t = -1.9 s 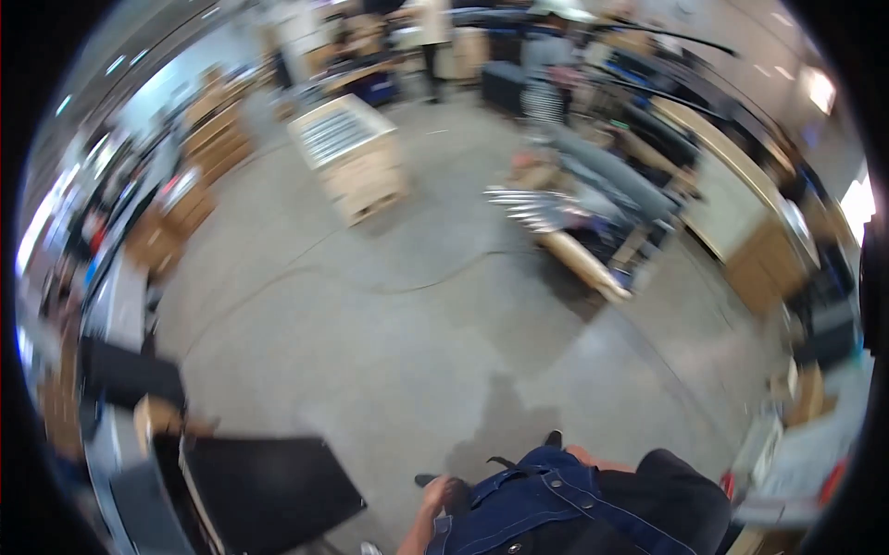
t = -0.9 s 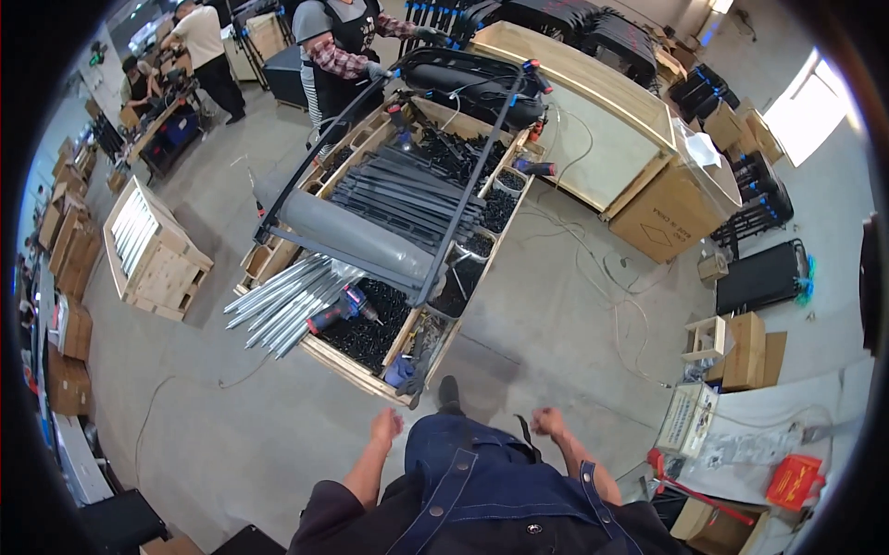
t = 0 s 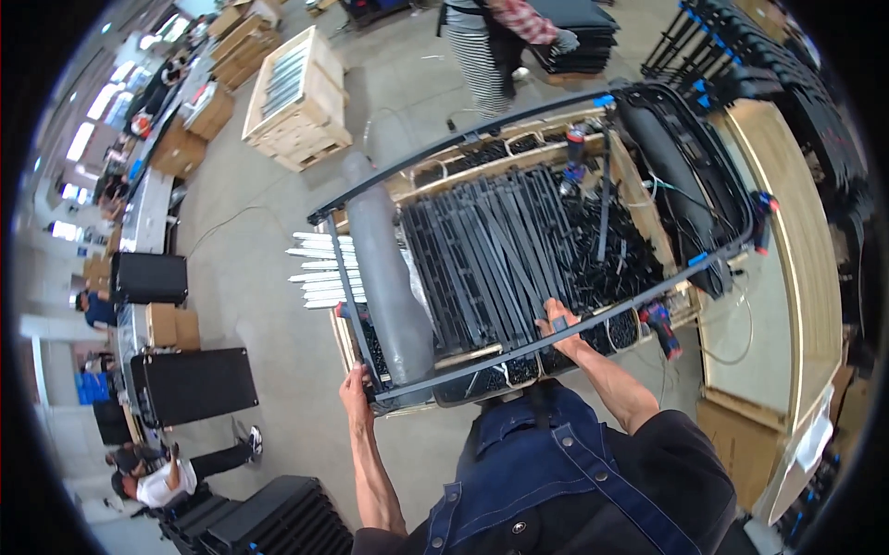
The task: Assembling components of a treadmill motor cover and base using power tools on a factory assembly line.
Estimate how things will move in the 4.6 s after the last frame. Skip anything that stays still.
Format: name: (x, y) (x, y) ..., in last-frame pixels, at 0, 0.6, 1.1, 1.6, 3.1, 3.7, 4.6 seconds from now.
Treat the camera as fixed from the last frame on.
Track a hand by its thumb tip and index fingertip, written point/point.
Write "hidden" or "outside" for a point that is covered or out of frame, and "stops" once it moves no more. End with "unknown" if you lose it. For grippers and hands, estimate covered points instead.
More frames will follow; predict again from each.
black metal crossbar: (539, 275) (552, 300) (600, 341) (618, 323) (687, 345) (605, 287) (539, 280)
left hand: (355, 363)/(368, 369) (346, 331)/(363, 336) (350, 350)/(350, 348) (567, 313)/(543, 297) (566, 306)/(542, 294) (510, 284)/(493, 265) (460, 297)/(459, 278)
right hand: (541, 321)/(550, 307) (568, 332)/(571, 328) (613, 386)/(610, 389) (635, 372)/(641, 370) (717, 412)/(707, 419) (666, 372)/(659, 345) (531, 272)/(533, 244)

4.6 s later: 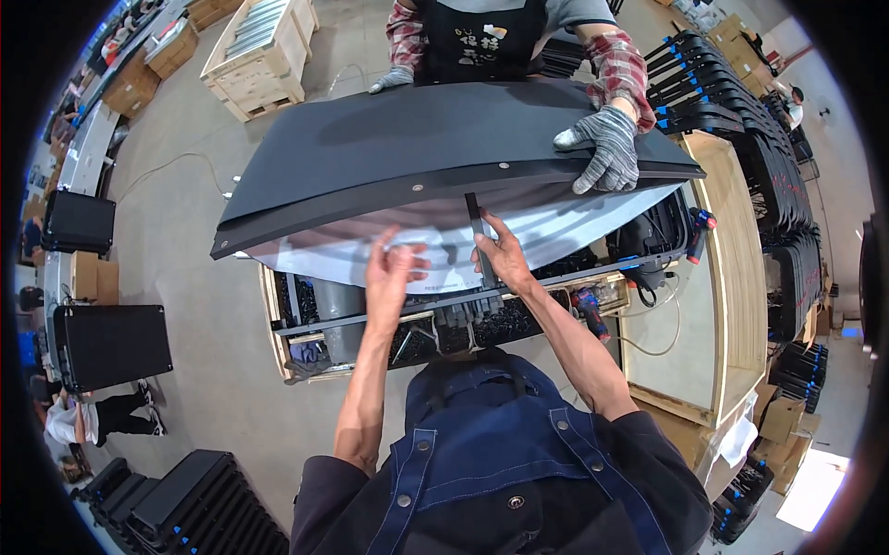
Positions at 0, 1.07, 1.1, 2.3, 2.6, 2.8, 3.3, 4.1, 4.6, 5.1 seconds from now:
treadmill deck board with black belt: (458, 160) (455, 194) (454, 193) (461, 179) (471, 191) (446, 197) stops
black pneumatic screwdriver: hidden hidden hidden hidden hidden hidden (667, 278) (662, 285) (744, 341) (684, 359)
left hand: (409, 247)/(406, 232) (354, 300)/(361, 300) (352, 301)/(359, 301) (355, 314)/(368, 298) (319, 325)/(338, 308) (358, 334)/(378, 334) (452, 387)/(447, 392) (461, 392)/(457, 399) (388, 349)/(379, 352) (393, 354)/(383, 345)
right hand: (475, 237)/(478, 212) (655, 227)/(648, 232) (655, 228)/(648, 234) (654, 246)/(647, 250) (635, 245)/(629, 248) (655, 276)/(653, 269) (666, 288)/(667, 281) (650, 281)/(652, 281) (759, 339)/(751, 329) (699, 347)/(690, 338)

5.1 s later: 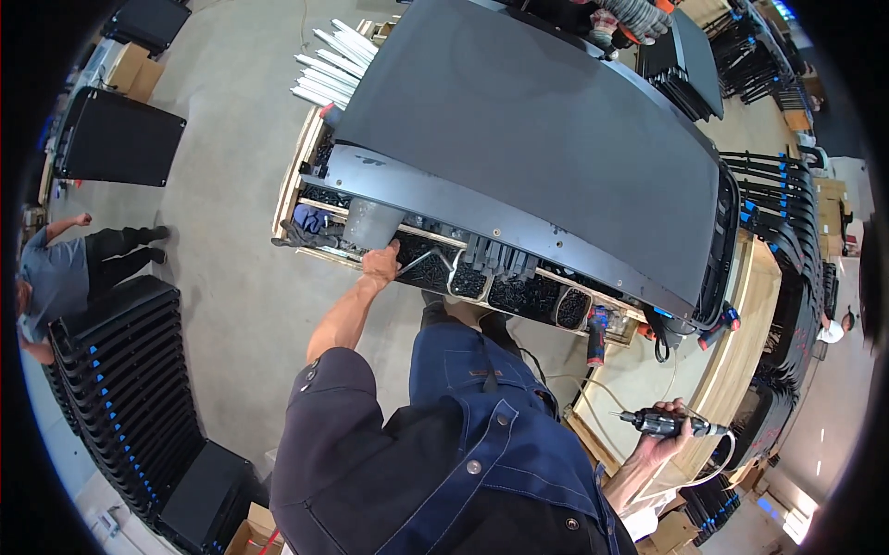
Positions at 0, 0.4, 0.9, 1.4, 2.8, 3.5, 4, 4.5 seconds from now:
black pneumatic screwdriver: (667, 423) (666, 393) (678, 327) (666, 319) (628, 258) stops
L-shaped metal socket wrench: (429, 255) (429, 255) (429, 255) (429, 255) (437, 254) (430, 265) (432, 332) (497, 338)
small bolt: hidden hidden (562, 322) (588, 328) hidden hidden hidden hidden
left hand: (396, 265)/(391, 251) (400, 253)/(392, 252) (558, 328)/(562, 314) (587, 327)/(593, 315) (430, 263)/(425, 259) (427, 285)/(426, 254) (443, 315)/(442, 308) (512, 313)/(509, 307)
right hand: (687, 421)/(684, 408) (682, 386)/(684, 370) (693, 316)/(692, 281) (677, 304)/(676, 279) (535, 294)/(538, 289) (471, 290)/(469, 285) (470, 289)/(473, 287) (533, 304)/(524, 300)

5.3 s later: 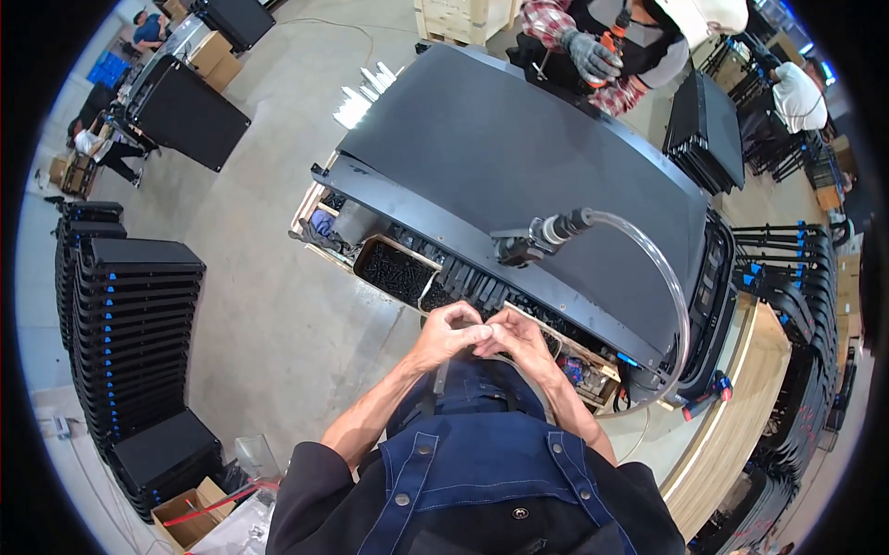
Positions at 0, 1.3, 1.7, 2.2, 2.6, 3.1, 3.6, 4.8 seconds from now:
black pneumatic screwdriver: (535, 239) (535, 238) (533, 234) (545, 243) (525, 246) (590, 404) (676, 478) (659, 412)
L-shaped metal socket wrench: (444, 364) (475, 303) (479, 304) (474, 310) (426, 280) (414, 272) stops
left hand: (488, 327)/(480, 322) (512, 267)/(518, 260) (512, 267)/(514, 255) (499, 281)/(502, 288) (418, 278)/(416, 271) (472, 276)/(483, 272) (461, 238)/(466, 241) (436, 231)/(442, 241)
right hand: (495, 326)/(491, 324) (498, 255)/(526, 227) (500, 251)/(527, 229) (512, 244)/(537, 218) (503, 240)/(521, 221) (580, 392)/(591, 394) (670, 460)/(670, 469) (594, 401)/(603, 402)

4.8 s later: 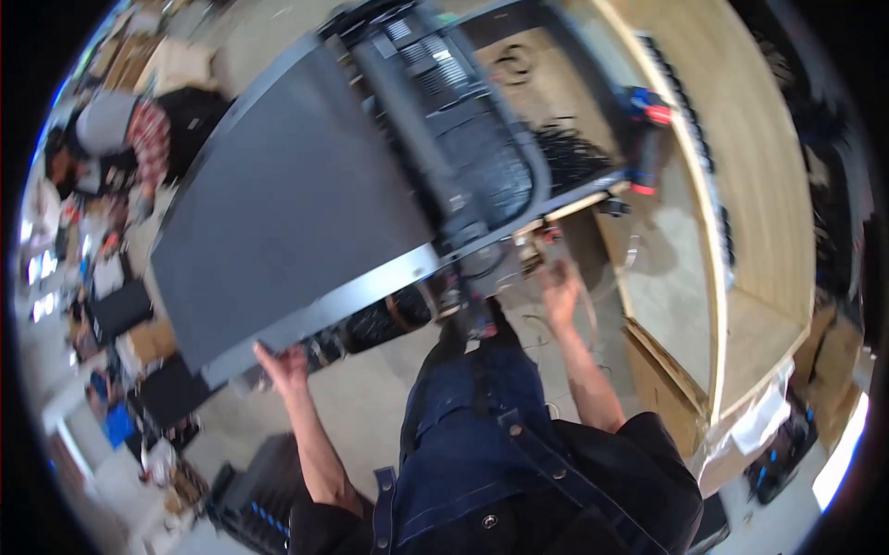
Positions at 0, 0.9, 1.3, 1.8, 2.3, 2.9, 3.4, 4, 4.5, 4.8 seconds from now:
orange pneumatic screwdriver: (550, 236) (587, 307) (553, 349) (541, 397) (505, 476) (394, 458) (401, 422) (460, 373) (360, 286) (381, 292)
small black screws: hidden hidden hidden (381, 322) (371, 318) (364, 350) (369, 373) (441, 295) (445, 310) (413, 332)
left hand: (250, 364)/(265, 354) (399, 321)/(379, 309) (392, 322)/(385, 315) (382, 328)/(380, 318) (364, 315)/(376, 314) (351, 349)/(364, 342) (352, 366)/(367, 365) (423, 277)/(440, 280) (423, 285)/(455, 289) (393, 317)/(425, 318)
right hand: (522, 273)/(539, 257) (588, 309)/(594, 290) (572, 353)/(568, 328) (564, 409)/(562, 372) (537, 501)/(532, 452) (388, 467)/(405, 417) (389, 419)/(403, 377) (430, 363)/(457, 318) (344, 317)/(326, 282) (362, 311)/(346, 284)

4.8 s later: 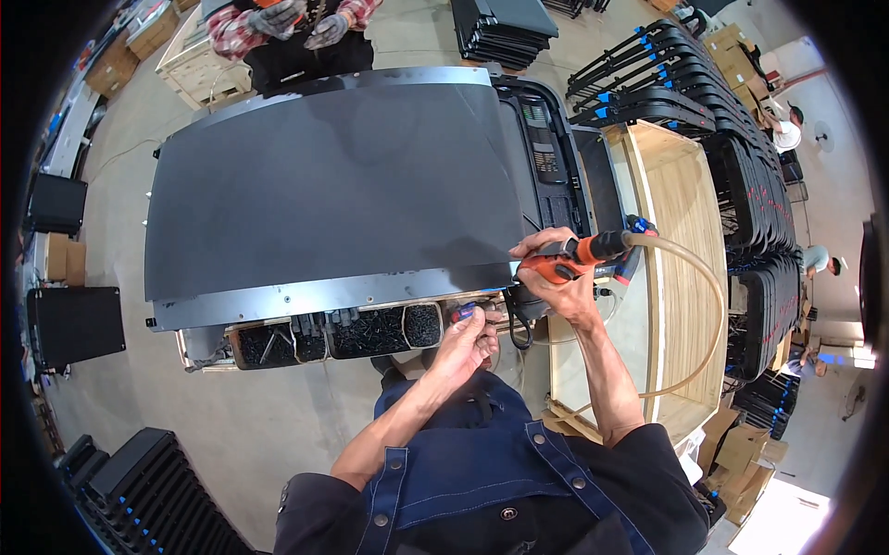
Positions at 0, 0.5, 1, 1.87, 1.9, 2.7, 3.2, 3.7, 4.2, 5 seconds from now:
orange pneumatic screwdriver: (563, 259) (587, 275) (573, 300) (389, 306) (388, 306) (374, 304) (386, 299) (348, 306) (232, 332) (209, 310)
small black screws: (485, 326) (470, 317) (454, 324) (399, 314) (404, 319) (349, 336) (327, 343) (286, 338) (272, 325) (263, 361)
left hand: (476, 307)/(497, 317) (459, 308)/(473, 305) (441, 321)/(453, 315) (386, 305)/(400, 307) (391, 310)/(406, 309) (341, 342)/(351, 330) (315, 346)/(326, 337) (275, 338)/(290, 332) (260, 313)/(277, 314) (252, 354)/(268, 347)
right hand: (520, 274)/(528, 248) (557, 283)/(574, 245) (567, 297)/(579, 261) (358, 306)/(362, 275) (356, 305)/(359, 274) (348, 318)/(358, 269) (372, 301)/(381, 257) (326, 298)/(348, 262) (222, 328)/(225, 297) (209, 325)/(192, 306)

